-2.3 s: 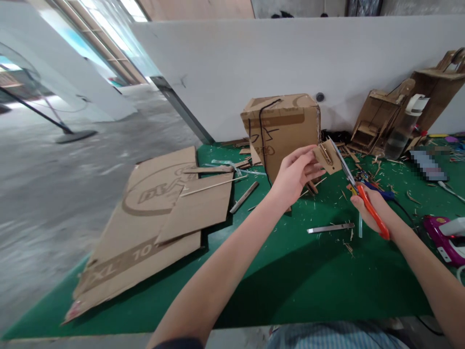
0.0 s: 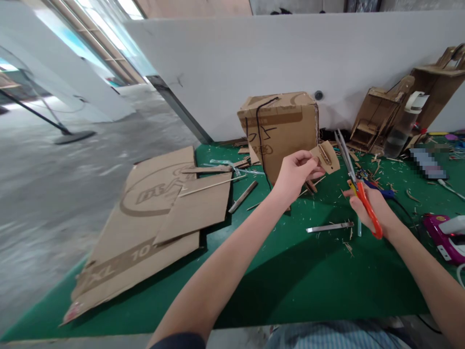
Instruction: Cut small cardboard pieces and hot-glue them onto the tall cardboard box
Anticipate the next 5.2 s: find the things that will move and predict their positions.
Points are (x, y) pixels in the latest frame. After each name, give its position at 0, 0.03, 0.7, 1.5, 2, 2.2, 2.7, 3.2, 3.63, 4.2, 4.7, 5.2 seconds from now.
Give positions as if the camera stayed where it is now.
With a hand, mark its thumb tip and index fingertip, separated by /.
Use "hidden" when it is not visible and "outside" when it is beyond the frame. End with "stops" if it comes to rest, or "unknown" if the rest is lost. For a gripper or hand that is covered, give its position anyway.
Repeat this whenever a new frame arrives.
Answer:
scissors with orange and yellow handles: (357, 186) (356, 187) (354, 189) (372, 178) (367, 180) (363, 184) (364, 180) (365, 178) (370, 176) (361, 181) (355, 187) (353, 187)
small tapered cardboard piece with ridge: (327, 158) (327, 158) (328, 160) (327, 202) stops
small cardboard piece with ridge: hidden hidden hidden (278, 199) (283, 203) (281, 202) (310, 189) (342, 188) (344, 181) (319, 148) (328, 156) (328, 157)
left hand: (324, 159)/(315, 164) (324, 158)/(315, 163) (325, 160)/(315, 166) (323, 201)/(320, 204) (284, 221)/(284, 198) (283, 214)/(283, 197) (309, 203)/(315, 182) (335, 200)/(348, 177) (333, 180)/(336, 182) (314, 156)/(312, 160) (325, 164)/(321, 170) (326, 165)/(320, 172)
right hand: (346, 195)/(346, 196) (345, 197)/(345, 196) (346, 196)/(346, 197) (362, 181)/(358, 186) (359, 185)/(355, 192) (353, 188)/(352, 196) (349, 188)/(349, 188) (344, 193)/(350, 189) (346, 186)/(353, 184) (347, 198)/(346, 189) (345, 198)/(343, 184) (342, 195)/(346, 187)

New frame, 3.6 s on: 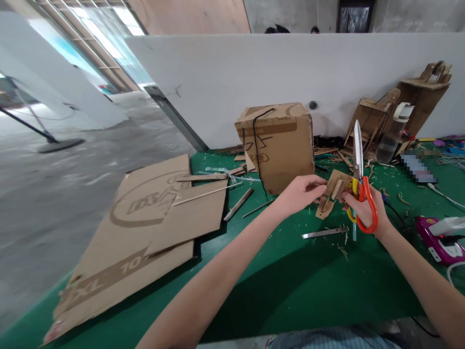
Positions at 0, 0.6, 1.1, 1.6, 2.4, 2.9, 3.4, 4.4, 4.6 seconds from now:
scissors with orange and yellow handles: (362, 181) (354, 186) (348, 193) (347, 192) (353, 192) (359, 188) (365, 184) (355, 188) (353, 189)
small cardboard piece with ridge: (337, 187) (313, 156) (321, 163) (322, 164) (327, 172) (324, 168) (345, 193) (317, 163) (310, 159)
left hand: (327, 186)/(330, 188) (308, 163)/(306, 167) (318, 171)/(315, 176) (319, 172)/(314, 179) (321, 177)/(316, 184) (318, 177)/(314, 178) (341, 201)/(333, 200) (319, 172)/(310, 165) (312, 167)/(303, 160)
right hand: (340, 192)/(347, 189) (341, 203)/(340, 195) (339, 203)/(337, 190) (336, 201)/(340, 192) (343, 196)/(345, 201) unknown

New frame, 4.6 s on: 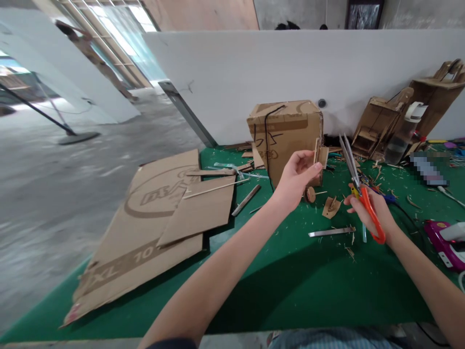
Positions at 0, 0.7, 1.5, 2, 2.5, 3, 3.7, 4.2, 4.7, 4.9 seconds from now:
scissors with orange and yellow handles: (361, 189) (353, 196) stops
left hand: (322, 165)/(313, 158) (329, 171)/(316, 160) stops
right hand: (347, 199)/(346, 187) (342, 203)/(343, 191) (343, 201)/(346, 193) (342, 209)/(343, 193) (342, 209)/(342, 194) (340, 212)/(340, 195) (343, 207)/(342, 196) (343, 205)/(342, 195) stops

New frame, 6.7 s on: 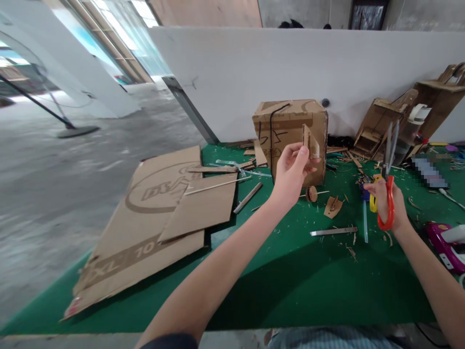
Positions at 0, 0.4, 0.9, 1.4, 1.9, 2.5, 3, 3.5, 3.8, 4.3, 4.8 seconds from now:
scissors with orange and yellow handles: (366, 189) (367, 189) (360, 195) stops
small cardboard piece with ridge: (311, 144) (322, 157) (322, 168) (326, 159) (326, 156) (327, 157) (328, 157) (329, 157) (328, 156) (329, 162) (334, 166)
left hand: (306, 146)/(305, 150) (308, 145)/(326, 160) (314, 149)/(310, 168) (310, 158)/(315, 159) (314, 157)/(320, 158) (315, 157)/(320, 158) (316, 158)/(323, 159) (315, 158)/(322, 157) (318, 156)/(323, 156) (321, 160)/(323, 164) (325, 163)/(327, 167)

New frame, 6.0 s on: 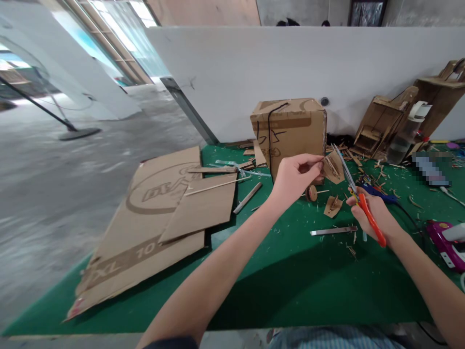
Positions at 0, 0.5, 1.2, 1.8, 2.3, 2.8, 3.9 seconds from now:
scissors with orange and yellow handles: (358, 195) (359, 196) (359, 196) (370, 185) (372, 184) (357, 194) (355, 195)
left hand: (323, 165)/(327, 162) (324, 167)/(327, 166) (325, 166)/(328, 165) (325, 168)/(322, 168) (326, 173)/(326, 172) (324, 167)/(327, 165) (323, 166)/(325, 165)
right hand: (351, 205)/(347, 204) (351, 202)/(348, 198) (350, 199)/(351, 203) (360, 188)/(356, 191) (358, 195)/(355, 191) (349, 206)/(347, 200) (345, 211)/(344, 201)

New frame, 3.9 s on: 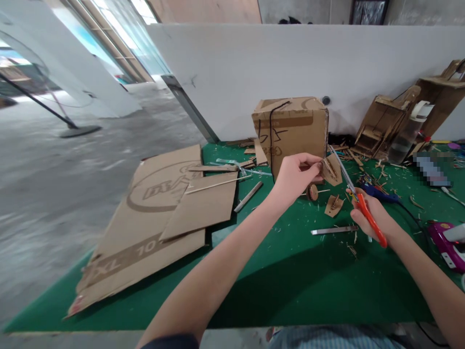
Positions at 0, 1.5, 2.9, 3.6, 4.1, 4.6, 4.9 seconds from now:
scissors with orange and yellow handles: (357, 195) (357, 196) (375, 185) (379, 182) (378, 182) (365, 188) (357, 195)
small cardboard piece with ridge: (331, 170) (333, 172) (340, 167) (348, 194) (342, 188) (327, 151) (329, 155)
left hand: (324, 165)/(327, 165) (325, 169)/(328, 168) (332, 176)/(330, 171) (354, 213)/(355, 200) (341, 192)/(345, 190) (327, 161)/(323, 165) (332, 165)/(326, 169)
right hand: (346, 210)/(345, 200) (347, 204)/(346, 200) (361, 189)/(358, 188) (357, 191)/(361, 180) (357, 189)/(361, 181) (353, 201)/(349, 196) (347, 206)/(345, 193)

